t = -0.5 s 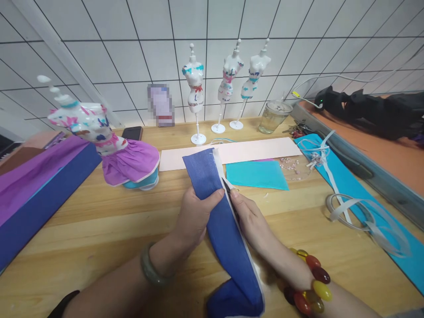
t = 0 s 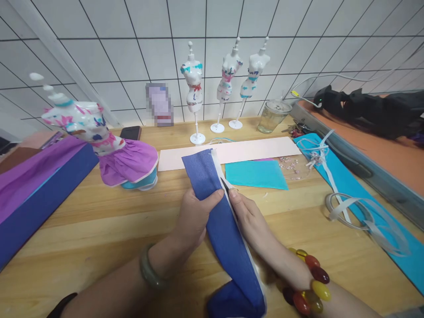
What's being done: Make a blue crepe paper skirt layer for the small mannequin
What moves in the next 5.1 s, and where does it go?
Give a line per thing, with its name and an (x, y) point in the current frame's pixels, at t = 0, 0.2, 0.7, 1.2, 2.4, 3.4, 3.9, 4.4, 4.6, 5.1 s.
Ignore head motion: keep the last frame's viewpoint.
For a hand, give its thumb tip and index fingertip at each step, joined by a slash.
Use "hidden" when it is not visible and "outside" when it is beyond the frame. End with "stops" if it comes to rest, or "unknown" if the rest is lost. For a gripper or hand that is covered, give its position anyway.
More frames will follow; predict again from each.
blue crepe paper strip: (232, 252) (232, 252) (232, 256) (232, 263) (233, 260) (234, 263) (234, 263) (235, 262) (235, 262) (236, 265)
left hand: (226, 190)/(220, 185) (221, 183)/(217, 180) (218, 180)/(210, 176) (223, 186)/(216, 182) (217, 181)/(210, 176) (220, 185)/(213, 181) (221, 186)/(215, 182) (221, 186)/(216, 182) (222, 186)/(217, 182) (225, 190)/(220, 184)
right hand: (229, 190)/(226, 207) (229, 191)/(223, 207) (225, 193)/(215, 208) (227, 192)/(214, 204) (225, 192)/(216, 207) (226, 192)/(210, 199) (226, 191)/(212, 200) (225, 191)/(214, 202) (226, 191)/(215, 204) (227, 190)/(213, 199)

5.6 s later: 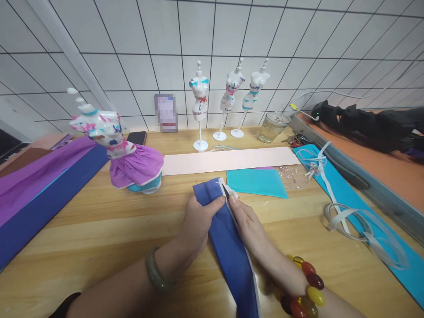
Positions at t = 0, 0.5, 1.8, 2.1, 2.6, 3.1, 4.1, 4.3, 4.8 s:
blue crepe paper strip: (237, 269) (236, 267) (227, 265) (229, 267) (230, 267) (231, 267) (234, 269) (240, 274) hidden
black and green thread snips: (227, 196) (226, 194) (226, 196) (228, 196) (228, 195) (228, 195) (240, 197) (248, 194) (234, 204)
left hand: (228, 197)/(223, 189) (228, 197)/(224, 190) (222, 191)/(217, 180) (227, 195)/(221, 184) (227, 195)/(220, 184) (228, 194)/(221, 184) (228, 193)/(219, 181) (224, 188)/(215, 175) (145, 175)/(140, 137)
right hand: (229, 195)/(217, 206) (228, 195)/(218, 208) (227, 198)/(217, 207) (229, 196)/(217, 203) (229, 197)/(218, 204) (229, 197)/(225, 212) (242, 190)/(232, 208) (250, 187)/(237, 203) (235, 196)/(232, 218)

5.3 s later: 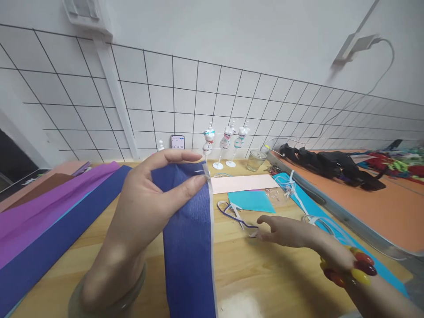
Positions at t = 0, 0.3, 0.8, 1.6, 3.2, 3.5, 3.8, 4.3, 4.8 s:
blue crepe paper strip: (189, 265) (183, 273) (178, 268) (190, 237) (201, 236) (201, 234) (201, 235) (205, 243) (208, 239)
black and green thread snips: hidden hidden hidden hidden (239, 170) (238, 163) (237, 158) (264, 153) hidden
thin blue and white paper offcut: (235, 216) (235, 216) (225, 205) (224, 165) (218, 160) (218, 160) (223, 160) (252, 162) (243, 161)
left hand: (204, 177)/(198, 158) (203, 178)/(198, 161) (198, 174)/(195, 159) (207, 175)/(206, 165) (214, 179)/(218, 171) (216, 179)/(219, 172) (215, 179)/(218, 172) (219, 182)/(221, 173) (220, 184)/(224, 176)
right hand: (257, 236)/(257, 225) (243, 226)/(240, 205) (228, 206)/(231, 209) (240, 165)/(240, 162) (227, 163)/(226, 163) unknown

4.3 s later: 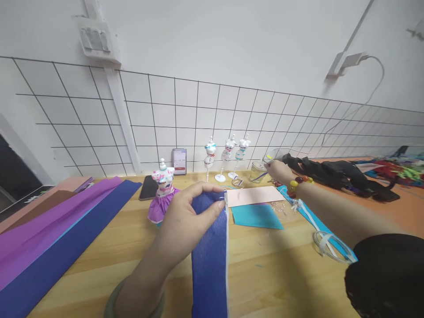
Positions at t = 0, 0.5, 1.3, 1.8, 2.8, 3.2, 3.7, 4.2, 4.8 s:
blue crepe paper strip: (209, 274) (218, 265) (222, 264) (221, 268) (225, 276) outside outside outside outside
black and green thread snips: (266, 164) hidden hidden (245, 157) (252, 239) (277, 241) stops
thin blue and white paper offcut: (255, 178) (246, 177) (234, 175) (227, 176) hidden hidden hidden (224, 195) (224, 195)
left hand: (222, 202)/(224, 193) (224, 204)/(227, 195) (225, 204)/(228, 195) (228, 205)/(230, 197) (226, 203)/(228, 192) (237, 211)/(237, 195) (254, 210)/(270, 212) outside outside
right hand: (264, 167)/(266, 164) (251, 162)/(252, 156) (238, 160)/(239, 158) (237, 162)/(240, 163) (254, 245)/(247, 242) (248, 270)/(233, 258) (268, 207)/(270, 216) (303, 204)/(298, 215) (290, 224)/(287, 232)

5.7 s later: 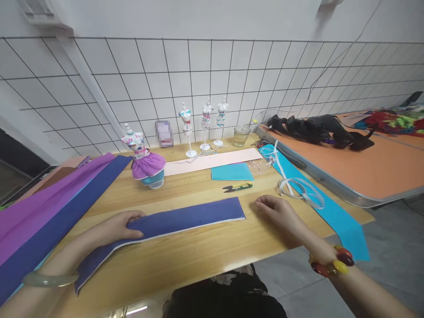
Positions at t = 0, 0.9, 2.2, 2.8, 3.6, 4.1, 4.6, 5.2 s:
blue crepe paper strip: hidden (168, 220) (168, 220) (178, 225) (197, 207) (210, 183) (198, 180) (201, 182)
right hand: (256, 205)/(256, 210) (245, 205)/(239, 208) (221, 206)/(216, 197) (234, 209)/(232, 208) (257, 193)/(253, 197) (209, 186)/(205, 174) (164, 185)/(162, 190) (159, 205)/(159, 208)

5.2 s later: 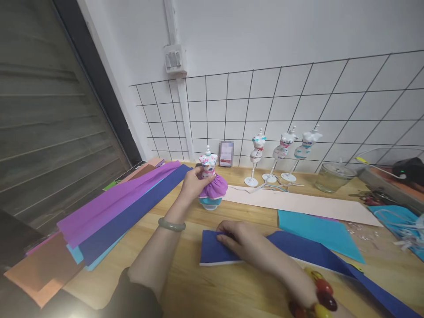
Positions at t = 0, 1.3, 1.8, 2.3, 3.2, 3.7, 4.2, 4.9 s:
blue crepe paper strip: (298, 247) (289, 265) stops
small mannequin with purple skirt: (209, 175) (218, 177) (237, 194) (243, 197) (242, 193) stops
left hand: (216, 176)/(212, 170) (222, 179)/(220, 168) (242, 194)/(242, 180) (243, 200)/(249, 183) (243, 197)/(243, 188) (240, 197)/(237, 187) stops
right hand: (220, 239)/(218, 242) (242, 230)/(244, 234) (245, 199)/(240, 189) (245, 202)/(238, 192) (245, 196)/(238, 186) (243, 196)/(238, 186) (243, 197)/(239, 187) (252, 191)/(251, 180)

